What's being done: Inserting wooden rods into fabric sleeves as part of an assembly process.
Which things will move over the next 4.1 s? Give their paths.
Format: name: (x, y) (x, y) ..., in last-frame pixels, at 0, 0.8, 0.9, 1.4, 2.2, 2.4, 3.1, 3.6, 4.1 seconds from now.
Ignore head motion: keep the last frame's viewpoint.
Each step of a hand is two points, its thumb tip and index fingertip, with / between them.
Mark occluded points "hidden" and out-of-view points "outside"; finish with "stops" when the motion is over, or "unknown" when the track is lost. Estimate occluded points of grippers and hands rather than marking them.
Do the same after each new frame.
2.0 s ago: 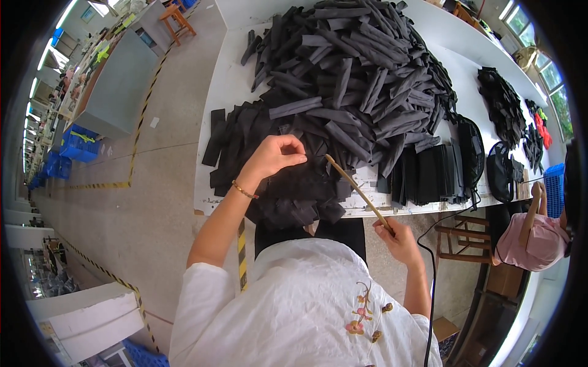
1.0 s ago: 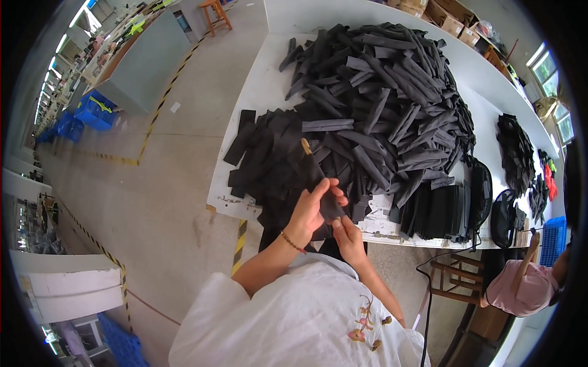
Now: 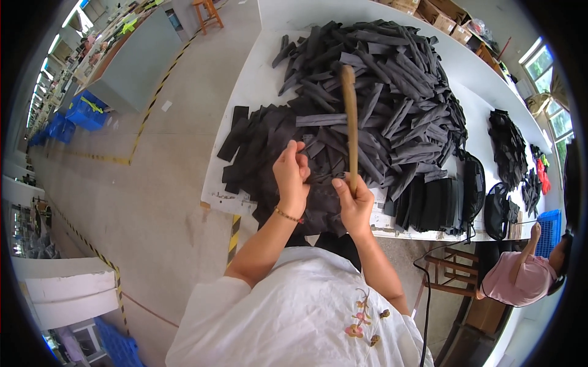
wooden rod with hooked tip: (353, 133) (385, 47) (351, 49) (333, 96) (339, 99) (385, 41) (388, 163) (369, 206) (364, 223)
dark gray fabric sleeve: (320, 171) (344, 119) (331, 138) (319, 166) (325, 167) (341, 87) hidden hidden hidden
left hand: (294, 141)/(306, 147) (307, 189)/(310, 202) (294, 170)/(304, 177) (317, 144)/(321, 146) (328, 178)/(329, 186) (314, 184)/(321, 193) (313, 168)/(313, 164) (327, 210)/(326, 205) (323, 204)/(323, 198)
right hand: (335, 182)/(339, 180) (361, 88)/(358, 97) (348, 101)/(349, 111) (335, 147)/(334, 148) (334, 151)/(337, 152) (374, 65)/(377, 77) (390, 196)/(387, 192) (380, 236)/(379, 233) (391, 241)/(392, 236)

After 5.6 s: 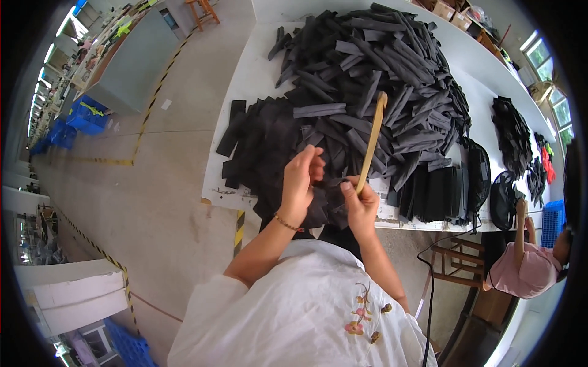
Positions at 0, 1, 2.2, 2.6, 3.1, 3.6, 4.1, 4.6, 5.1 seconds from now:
wooden rod with hooked tip: (372, 144) (429, 19) (366, 223) (355, 220) (309, 182) (324, 202) (323, 193) (319, 184) (306, 181)
dark gray fabric sleeve: hidden hidden (320, 187) (340, 208) (307, 180) (258, 143) (278, 151) (296, 156) (295, 162)
left hand: (314, 149)/(320, 151) (292, 190)/(292, 188) (326, 190)/(330, 187) (347, 216)/(352, 215) (303, 173)/(312, 173) (241, 121)/(251, 122) (263, 130)/(273, 131) (291, 140)/(299, 143) (287, 143)/(298, 146)
right hand: (343, 185)/(342, 184) (424, 50)/(411, 55) (390, 251)/(390, 248) (370, 237)/(370, 229) (329, 216)/(331, 218) (347, 234)/(347, 232) (345, 225)/(346, 222) (337, 214)/(339, 213) (318, 209)/(319, 210)

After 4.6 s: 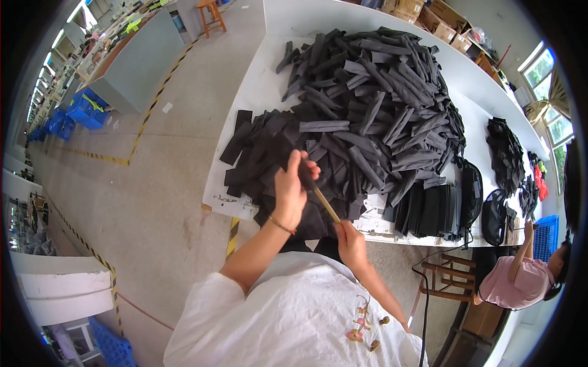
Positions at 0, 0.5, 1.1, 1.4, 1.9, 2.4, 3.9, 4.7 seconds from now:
wooden rod with hooked tip: (321, 197) (308, 193) (311, 197) (318, 223) (361, 161) (429, 136) (359, 162) (322, 167)
dark gray fabric sleeve: (301, 169) (300, 174) (306, 178) (294, 180) (325, 188) (370, 192) hidden hidden
dark gray fabric sleeve: (234, 147) (234, 147) (234, 147) (234, 147) (234, 147) (234, 147) (239, 137) (320, 162)
left hand: (298, 153)/(305, 157) (295, 155)/(305, 159) (304, 156)/(311, 162) (282, 138)/(291, 148) (304, 151)/(310, 158) (350, 216)/(342, 230) (241, 129)/(239, 127) (322, 166)/(311, 140)
right hand: (336, 226)/(338, 225) (318, 220)/(320, 222) (320, 227)/(321, 228) (339, 264)/(341, 263) (336, 199)/(339, 193) (396, 172)/(391, 178) (379, 192)/(378, 187) (339, 203)/(338, 194)

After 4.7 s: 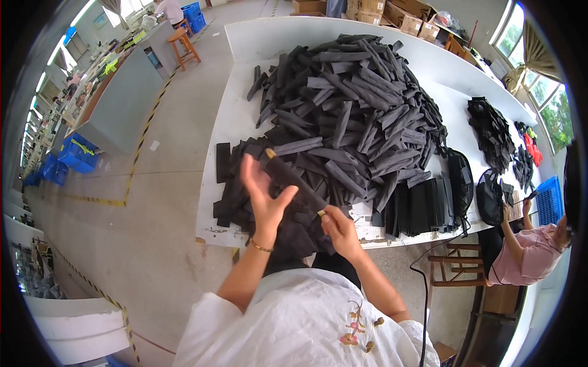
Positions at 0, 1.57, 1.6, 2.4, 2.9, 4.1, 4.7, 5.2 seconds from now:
wooden rod with hooked tip: (300, 186) (309, 188) (306, 191) (397, 132) (372, 150) (425, 23) (318, 161) (314, 185)
dark gray fabric sleeve: (295, 183) (328, 214) (327, 217) (354, 195) (336, 208) (365, 38) (342, 54) (342, 54)
dark gray fabric sleeve: (223, 161) (223, 161) (223, 161) (223, 161) (223, 161) (223, 161) (224, 150) (282, 168)
left hand: (294, 188)/(281, 163) (319, 200)/(324, 195) (325, 211)/(329, 207) (329, 205)/(331, 203) (335, 194)/(339, 197) (217, 165)/(217, 166) (229, 147)/(228, 143) (280, 171)/(280, 169)
right hand: (322, 219)/(320, 210) (329, 221)/(330, 214) (330, 220)/(330, 214) (375, 175)/(369, 184) (354, 195)/(348, 202) (401, 44)/(395, 44) (349, 183)/(345, 174) (339, 202)/(337, 190)

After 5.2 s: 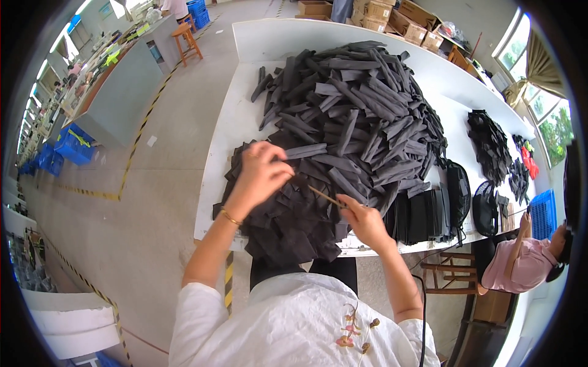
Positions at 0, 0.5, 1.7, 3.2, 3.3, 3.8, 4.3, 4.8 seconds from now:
wooden rod with hooked tip: (320, 193) (305, 188) (353, 170) (399, 147) (382, 147) (360, 99) (355, 145) (331, 191)
dark gray fabric sleeve: (289, 174) (302, 186) (312, 211) (356, 198) (347, 212) (338, 172) hidden hidden
dark gray fabric sleeve: hidden hidden hidden hidden hidden hidden (259, 160) (273, 173)
left hand: (288, 178)/(289, 176) (307, 190)/(315, 192) (281, 181)/(288, 191) (320, 245)/(321, 254) (317, 222)/(320, 225) (264, 176)/(268, 178) (264, 156)/(259, 155) (278, 171)/(276, 166)
right hand: (343, 211)/(342, 199) (318, 225)/(315, 218) (334, 212)/(334, 212) (376, 183)/(370, 190) (364, 189)/(359, 197) (360, 147)/(357, 154) (372, 179)/(371, 173) (368, 207)/(367, 202)

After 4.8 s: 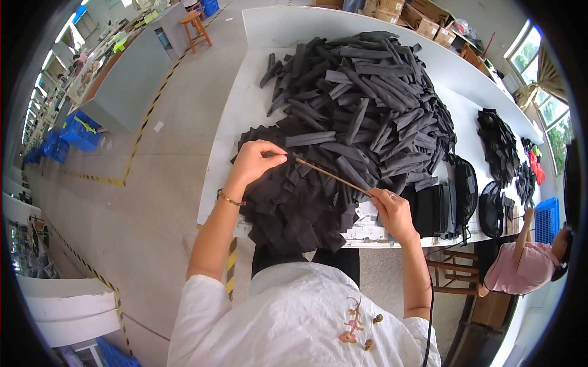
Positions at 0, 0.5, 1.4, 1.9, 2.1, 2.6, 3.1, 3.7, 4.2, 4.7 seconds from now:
wooden rod with hooked tip: (337, 179) (343, 183) (308, 182) (305, 221) (329, 245) (346, 143) (425, 115) (461, 98) (342, 176) (343, 189)
dark gray fabric sleeve: (278, 159) (288, 161) (303, 176) (280, 187) (292, 195) (313, 190) (356, 169) (425, 123) hidden hidden
dark gray fabric sleeve: hidden hidden hidden hidden hidden hidden hidden (246, 166) (278, 168) (288, 172)
left hand: (283, 156)/(281, 152) (291, 161)/(291, 156) (306, 178)/(311, 178) (261, 146)/(271, 159) (257, 144)/(267, 155) (300, 166)/(305, 161) (325, 222)/(324, 235) (254, 162)/(251, 161) (276, 164)/(274, 163) (282, 167)/(281, 164)
right hand: (374, 197)/(373, 192) (381, 204)/(379, 198) (319, 216)/(315, 212) (330, 263)/(330, 263) (348, 271)/(348, 273) (329, 189)/(335, 197) (391, 138)/(386, 149) (449, 116)/(446, 127) (381, 199)/(379, 191) (379, 211)/(377, 203)

